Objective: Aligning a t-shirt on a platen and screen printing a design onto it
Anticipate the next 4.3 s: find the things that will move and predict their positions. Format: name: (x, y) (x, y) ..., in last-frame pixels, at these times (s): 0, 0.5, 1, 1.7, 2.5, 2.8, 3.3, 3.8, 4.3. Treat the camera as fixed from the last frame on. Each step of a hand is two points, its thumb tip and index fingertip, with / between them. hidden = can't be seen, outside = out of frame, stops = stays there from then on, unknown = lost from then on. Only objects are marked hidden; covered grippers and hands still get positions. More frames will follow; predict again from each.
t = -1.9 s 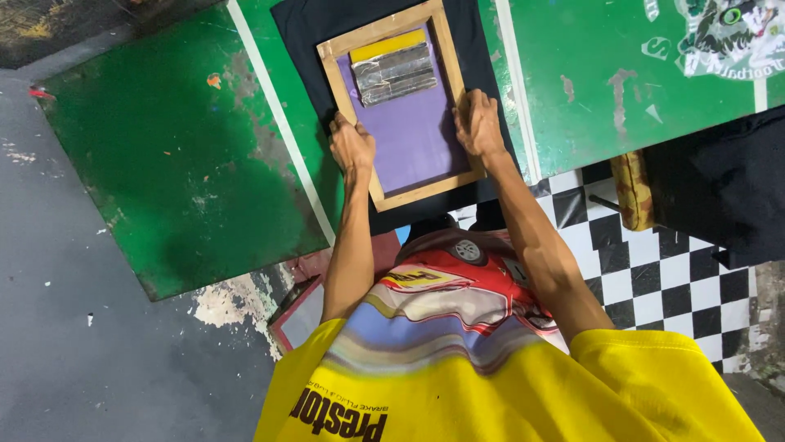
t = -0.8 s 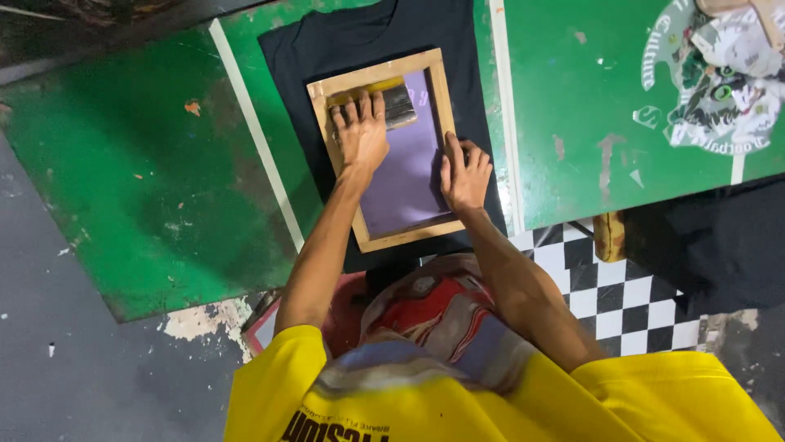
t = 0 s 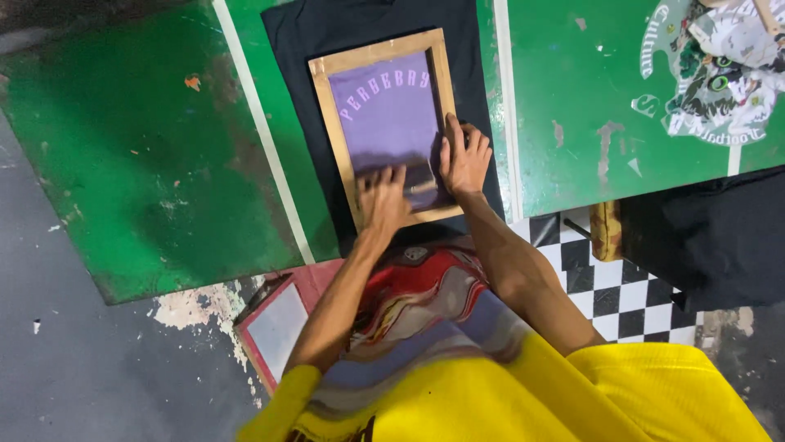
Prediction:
squeegee with yellow blade and gray handle: (395, 180) (378, 88) (402, 203) (389, 154) (375, 85) (395, 185) (385, 118) (388, 155) (395, 130)
left hand: (405, 198)/(402, 164) (381, 107)/(382, 68) (404, 215)/(405, 184) (391, 169)/(395, 135) (379, 110)/(381, 71) (405, 204)/(401, 166) (390, 141)/(392, 102) (393, 170)/(393, 136) (400, 150)/(400, 117)

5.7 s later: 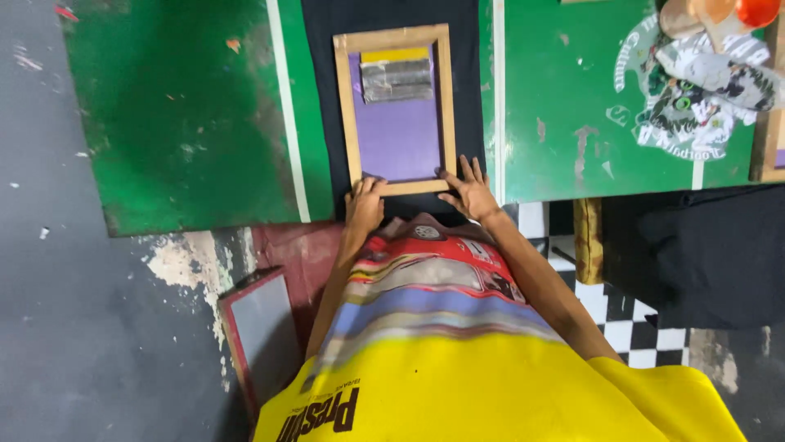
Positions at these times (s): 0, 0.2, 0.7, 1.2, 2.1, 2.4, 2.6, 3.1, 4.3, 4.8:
squeegee with yellow blade and gray handle: (396, 75) (396, 75) (396, 75) (396, 75) (396, 75) (396, 75) (392, 77) (390, 76) (392, 97) (393, 159)
left hand: (383, 203)/(384, 182) (381, 201)/(386, 183) (381, 191)/(386, 177) (383, 191)/(378, 172) (388, 195)/(381, 176) (386, 151)/(390, 116) (380, 115)/(398, 74) (385, 102)/(395, 62) (389, 125)/(399, 87) (399, 179)/(403, 148)
right hand: (436, 198)/(440, 175) (442, 193)/(441, 176) (444, 191)/(445, 178) (446, 193)/(445, 178) (438, 195)/(441, 174) (445, 145)/(451, 131) (438, 124)/(442, 103) stops

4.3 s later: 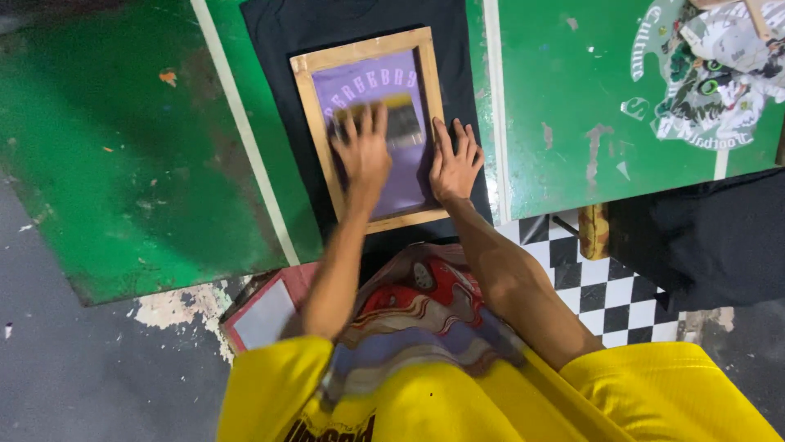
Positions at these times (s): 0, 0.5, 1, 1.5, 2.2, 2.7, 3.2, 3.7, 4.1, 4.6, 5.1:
squeegee with yellow blade and gray handle: (377, 124) (386, 186) (369, 117) (382, 176) (391, 205) (375, 94) (389, 212) (376, 98) stops
left hand: (376, 150)/(383, 108) (395, 204)/(394, 168) (371, 146)/(376, 102) (393, 199)/(389, 159) (392, 214)/(398, 184) (375, 128)/(378, 80) (389, 222)/(395, 187) (381, 137)/(381, 85) (378, 161)/(378, 92) (391, 221)/(373, 210) (375, 225)/(374, 207)
right hand: (439, 147)/(436, 121) (439, 149)/(435, 123) (438, 147)/(436, 121) (437, 149)/(434, 123) (437, 148)/(434, 122) (436, 149)/(435, 123) (435, 146)/(433, 121) (434, 149)/(433, 123) (436, 149)/(435, 124) (426, 156)/(433, 127) (438, 218)/(434, 199)

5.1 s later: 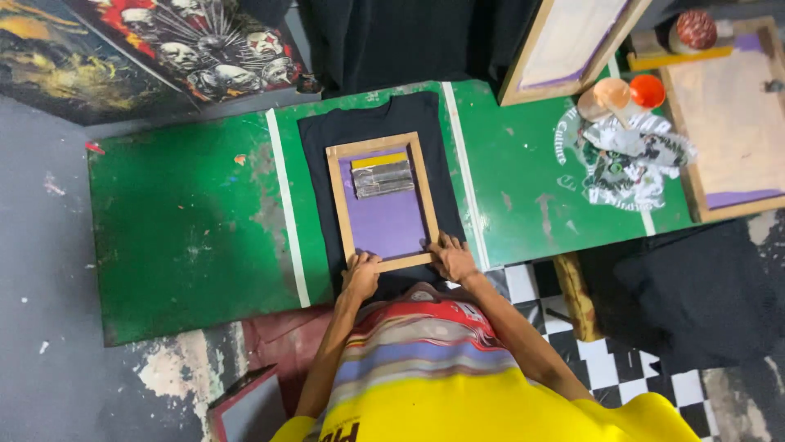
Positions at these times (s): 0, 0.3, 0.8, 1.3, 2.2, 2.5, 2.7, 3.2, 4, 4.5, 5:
squeegee with yellow blade and gray handle: (381, 176) (381, 176) (381, 176) (381, 176) (381, 176) (376, 165) (378, 163) (380, 179) (380, 167) (383, 187) (388, 227)
left hand: (379, 273)/(379, 258) (375, 267)/(378, 254) (370, 261)/(377, 247) (369, 261)/(377, 250) (377, 213)/(379, 188) (374, 194)/(385, 156) (385, 189)/(387, 152) (382, 204)/(387, 169) (378, 178)/(386, 167) (383, 197)/(388, 173) (390, 234)/(395, 224)
right hand: (432, 265)/(428, 249) (428, 264)/(425, 244) (425, 255)/(428, 237) (427, 257)/(427, 239) (431, 208)/(436, 216) (426, 200)/(428, 192) stops

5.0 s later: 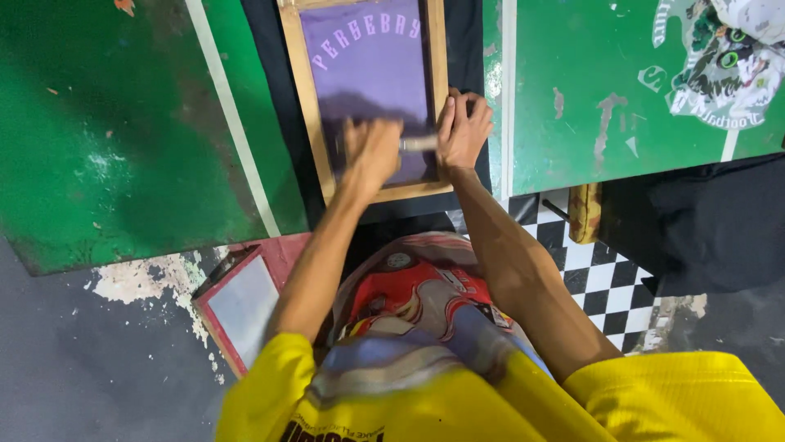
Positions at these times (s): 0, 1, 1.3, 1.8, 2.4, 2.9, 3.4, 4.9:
squeegee with yellow blade and gray handle: (388, 140) (383, 118) (377, 41) (389, 181) (382, 100) (379, 127) (367, 42) (363, 47)
left hand: (389, 150)/(397, 134) (383, 130)/(391, 103) (376, 51)/(385, 17) (392, 197)/(402, 164) (379, 102)/(388, 77) (386, 152)/(390, 106) (369, 100)/(377, 24) (361, 196)/(362, 184)
right hand: (450, 103)/(450, 94) (452, 106)/(449, 96) (453, 104)/(449, 96) (453, 105)/(450, 95) (453, 104)/(451, 94) (451, 105)/(451, 95) (449, 107)/(452, 96) (431, 206)/(433, 181)

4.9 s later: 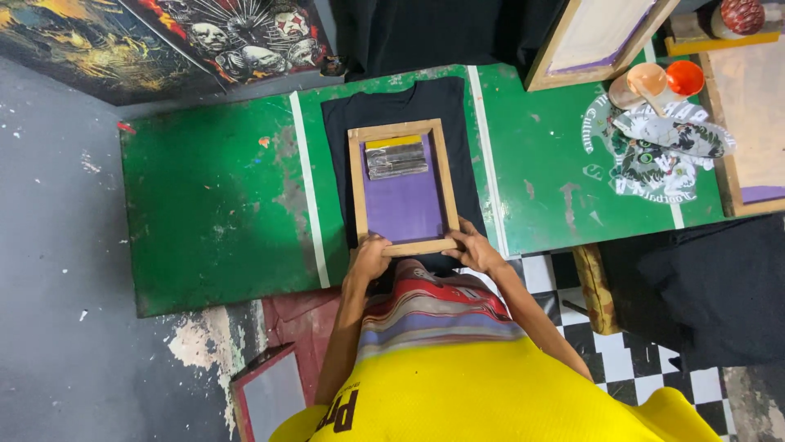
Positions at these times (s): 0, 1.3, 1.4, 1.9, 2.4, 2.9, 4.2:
squeegee with yellow blade and gray handle: (396, 157) (396, 157) (396, 157) (396, 157) (392, 156) (404, 232) (397, 192)
left hand: (392, 254)/(392, 246) (391, 258)/(392, 241) (393, 260)/(389, 242) (387, 203)/(389, 173) (391, 184)/(391, 145) (403, 241)/(403, 218) (399, 205)/(397, 180)
right hand: (443, 252)/(444, 235) (445, 255)/(444, 239) (446, 257)/(444, 239) (439, 200)/(449, 197) (441, 192)/(441, 176) stops

